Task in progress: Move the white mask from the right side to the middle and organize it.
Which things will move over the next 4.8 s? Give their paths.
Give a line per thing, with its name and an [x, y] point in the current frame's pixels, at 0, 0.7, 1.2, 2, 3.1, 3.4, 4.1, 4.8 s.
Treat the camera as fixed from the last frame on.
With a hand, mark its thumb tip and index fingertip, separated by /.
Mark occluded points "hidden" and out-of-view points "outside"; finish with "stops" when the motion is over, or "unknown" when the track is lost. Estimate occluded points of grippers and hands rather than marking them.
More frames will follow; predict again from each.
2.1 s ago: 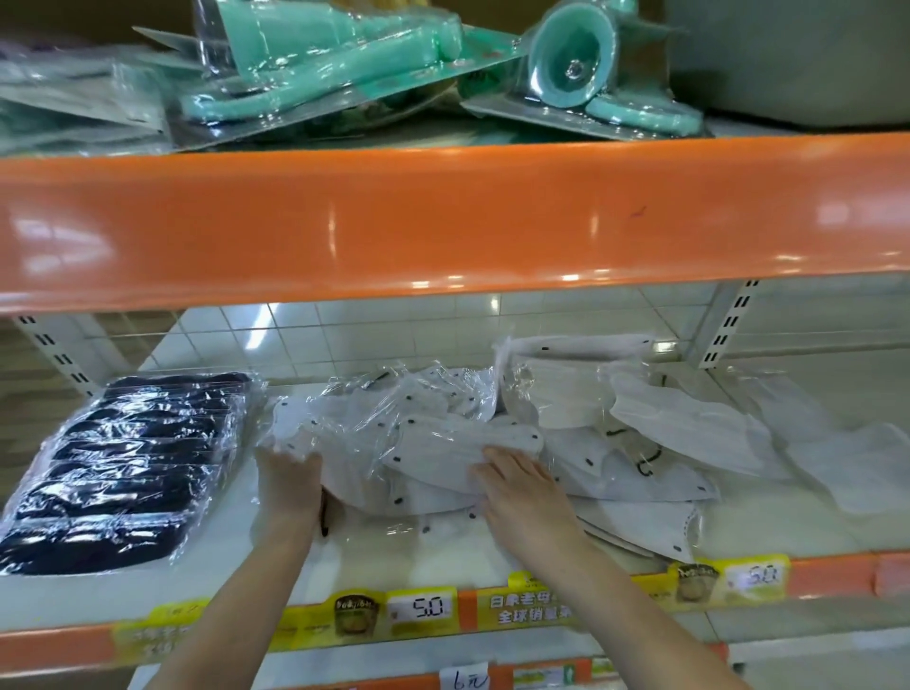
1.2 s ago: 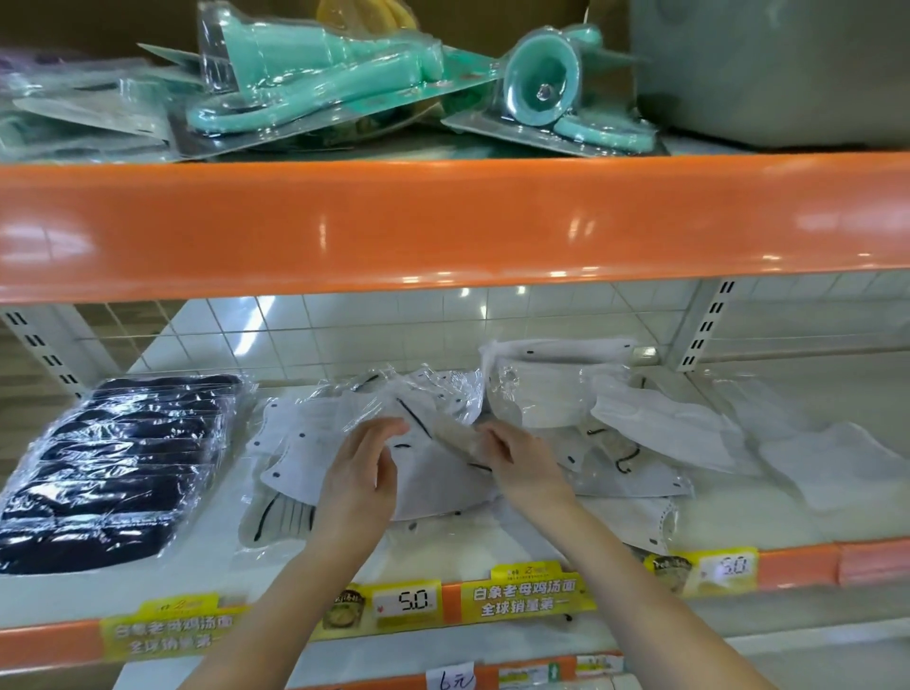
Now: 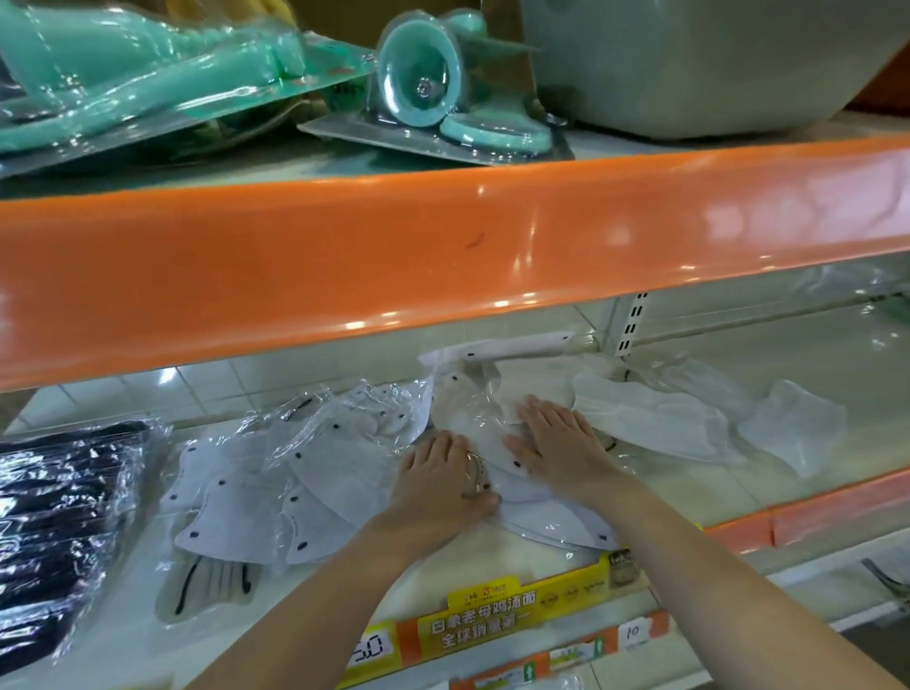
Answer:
bunch of white masks in clear wrappers: [491, 444] [502, 459] [516, 455] [466, 406] [407, 428] [378, 460] [315, 436] [321, 425]
black mask in clear wrapper: hidden hidden hidden [497, 424] [423, 495] [399, 526] [372, 491] [348, 459]
left hand: [494, 484]/[463, 425] [493, 501]/[486, 451] [522, 527]/[495, 467] [399, 401]/[403, 378] [343, 436]/[341, 388] [288, 447]/[288, 407] [288, 490]/[287, 428] [283, 459]/[307, 435]
right hand: [507, 435]/[517, 403] [502, 436]/[504, 438] [534, 428]/[518, 424] [551, 378]/[584, 350] [415, 460]/[422, 446] [402, 420]/[398, 409] [425, 499]/[406, 464] [382, 413]/[378, 410]

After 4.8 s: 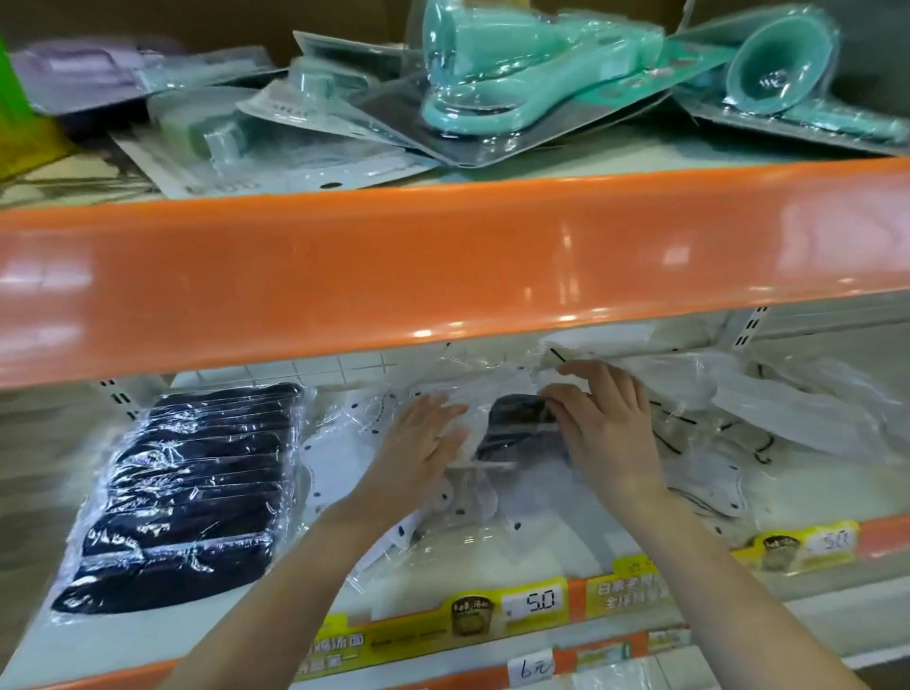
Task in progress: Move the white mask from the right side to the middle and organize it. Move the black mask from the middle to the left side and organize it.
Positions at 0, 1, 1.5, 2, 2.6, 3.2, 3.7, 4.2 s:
bunch of white masks in clear wrappers: [462, 398] [472, 417] [472, 417] [472, 417] [472, 417] [472, 417] [490, 426] [435, 446]
black mask in clear wrapper: [515, 430] [235, 495] [167, 562] [176, 550] [165, 534] [178, 525] stops
left hand: [472, 424]/[466, 405] [148, 487]/[128, 444] [139, 592]/[159, 584] [164, 585]/[169, 552] [203, 558]/[216, 544] [378, 492]/[394, 486] [420, 477]/[426, 444] [397, 434]/[397, 404]
right hand: [557, 388]/[551, 386] [333, 496]/[299, 482] [210, 587]/[205, 580] [202, 593]/[212, 581] [231, 568]/[230, 541] [451, 461]/[450, 427] [464, 500]/[469, 473] [459, 421]/[471, 421]

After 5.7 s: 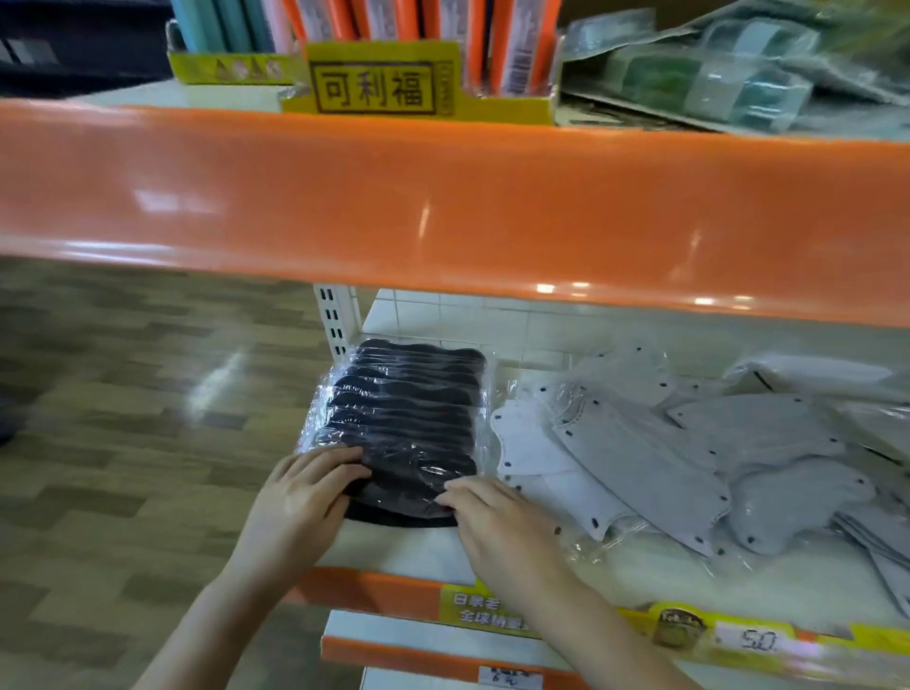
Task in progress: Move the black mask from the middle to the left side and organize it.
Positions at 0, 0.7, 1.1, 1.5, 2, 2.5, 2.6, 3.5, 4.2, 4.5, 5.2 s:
bunch of white masks in clear wrappers: [637, 462] [637, 462] [637, 462] [637, 462] [637, 462] [637, 462] [637, 462] [645, 456] [650, 441] [636, 443] [636, 443]
black mask in clear wrapper: [405, 484] [395, 484] [392, 497] [391, 486] [393, 468] [396, 469] [405, 468] [392, 466] stops
black mask in clear wrapper: hidden hidden hidden hidden hidden hidden hidden hidden [635, 508] [608, 499] [509, 460]
left hand: [342, 487]/[363, 472] [353, 509]/[350, 486] [363, 528]/[334, 527] [391, 486]/[369, 448] [382, 470]/[378, 408] [393, 451]/[377, 411] [401, 454]/[395, 433] [599, 512]/[604, 476] [615, 493]/[615, 484] [572, 467]/[581, 464] [422, 474]/[440, 450]
right hand: [461, 532]/[438, 506] [446, 535]/[439, 512] [431, 532]/[434, 531] [416, 508]/[430, 451] [415, 464]/[433, 428] [431, 442]/[435, 407] [456, 443]/[450, 417] [620, 525]/[642, 498] [672, 504]/[662, 491] [716, 460]/[720, 421] [559, 452]/[557, 462]

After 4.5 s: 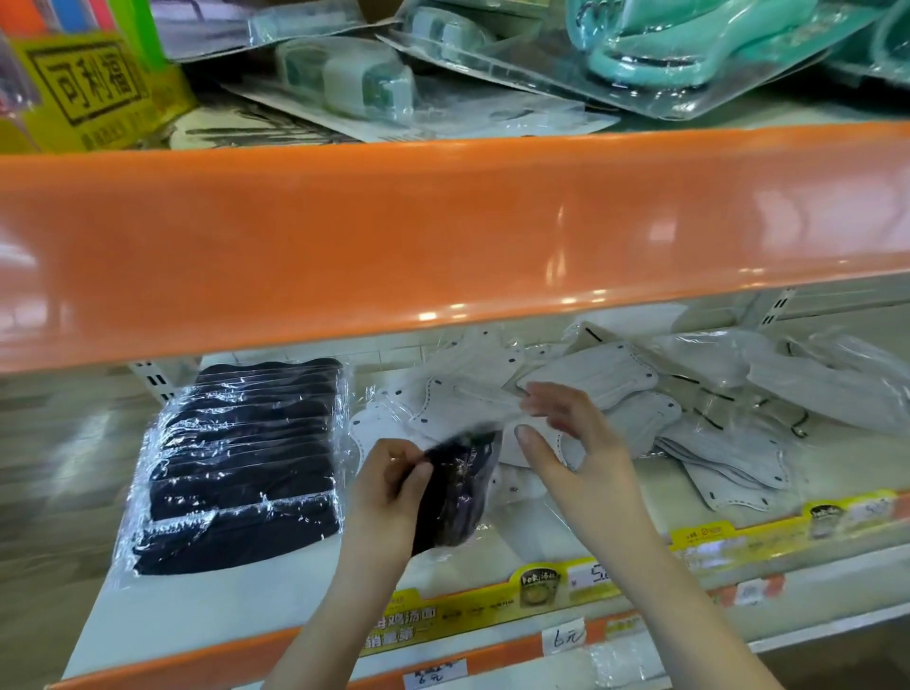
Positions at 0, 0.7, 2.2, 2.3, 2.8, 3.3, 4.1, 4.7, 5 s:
bunch of white masks in clear wrappers: [462, 413] [462, 413] [462, 413] [462, 413] [462, 413] [502, 422] [474, 383] [459, 389] [459, 389]
black mask in clear wrapper: [455, 487] [362, 473] [263, 502] [262, 502] [228, 513] stops
black mask in clear wrapper: hidden hidden hidden hidden hidden hidden [496, 402] [387, 440] [371, 476]
left hand: [419, 465]/[422, 461] [257, 519]/[268, 490] [259, 562]/[231, 547] [260, 568]/[229, 548] [412, 491]/[421, 464] [491, 473]/[484, 460] [444, 414]/[464, 413] [388, 465]/[383, 429] [308, 500]/[283, 477]
right hand: [521, 431]/[523, 392] [402, 455]/[406, 463] [279, 559]/[284, 503] [275, 538]/[275, 488] [468, 488]/[459, 454] [517, 492]/[523, 454] [537, 414]/[559, 363] [416, 501]/[424, 440] [423, 511]/[410, 481]

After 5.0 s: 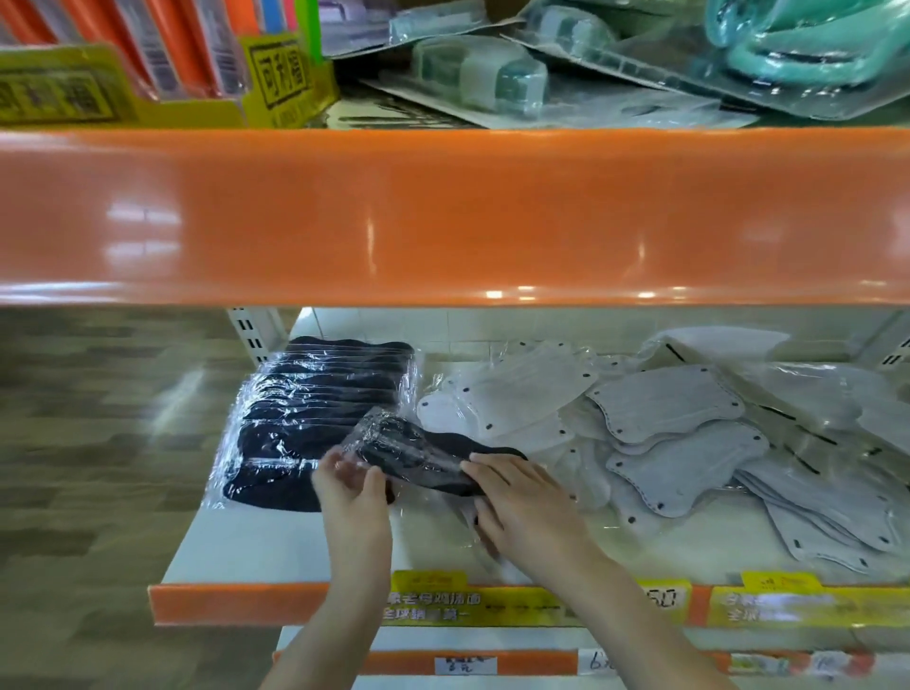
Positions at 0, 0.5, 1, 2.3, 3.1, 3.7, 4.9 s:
black mask in clear wrapper: [434, 458] [436, 465] [425, 464] [303, 492] [310, 473] [329, 483] [329, 483]
left hand: [373, 470]/[353, 445] [436, 497]/[439, 501] [423, 509]/[441, 495] [256, 520]/[232, 472] [308, 509]/[288, 480] [472, 492]/[479, 484] [641, 458]/[640, 433]
right hand: [478, 501]/[467, 470] [498, 477]/[496, 476] [488, 475]/[483, 467] [359, 526]/[370, 502] [328, 529]/[343, 480] [511, 490]/[509, 466] [670, 516]/[672, 483]

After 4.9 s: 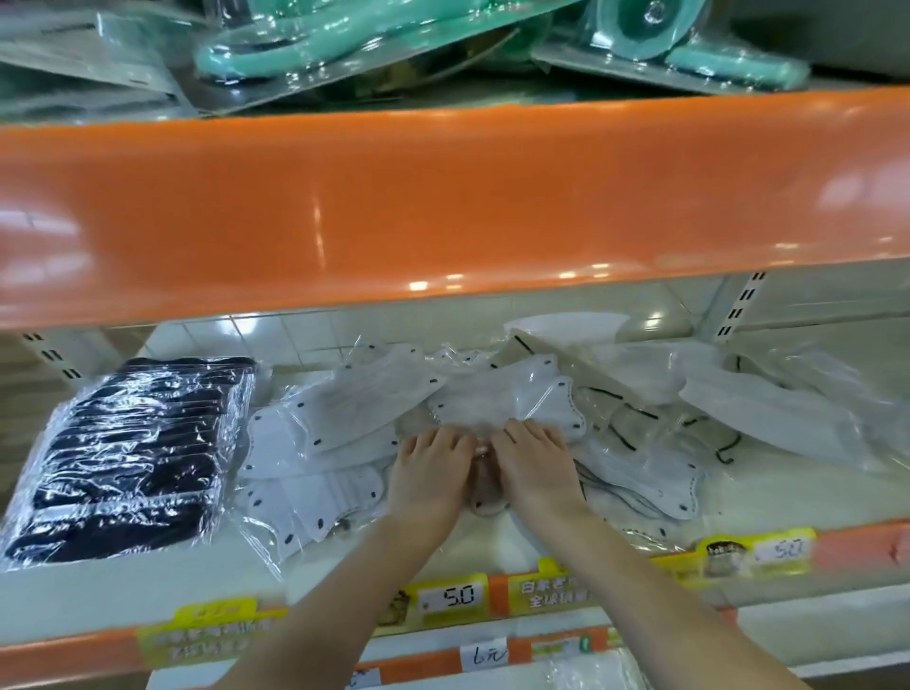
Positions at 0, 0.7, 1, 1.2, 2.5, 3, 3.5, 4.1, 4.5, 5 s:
black mask in clear wrapper: hidden [507, 444] [518, 402] [496, 424] [168, 468] [158, 510] [164, 515] [92, 509] [119, 515] [119, 515]
left hand: [469, 454]/[474, 428] [462, 423]/[466, 423] [434, 398]/[429, 392] [400, 402]/[403, 403] [78, 498]/[125, 464] [73, 584]/[122, 522] [71, 581]/[120, 539] [162, 521]/[177, 504] [327, 502]/[338, 487] [476, 443]/[473, 400]
right hand: [506, 507]/[502, 475] [551, 461]/[550, 449] [575, 393]/[572, 382] [558, 389]/[546, 375] [209, 499]/[190, 458] [181, 581]/[150, 523] [156, 596]/[163, 544] [197, 526]/[213, 492] [378, 499]/[388, 468] [510, 463]/[500, 414]

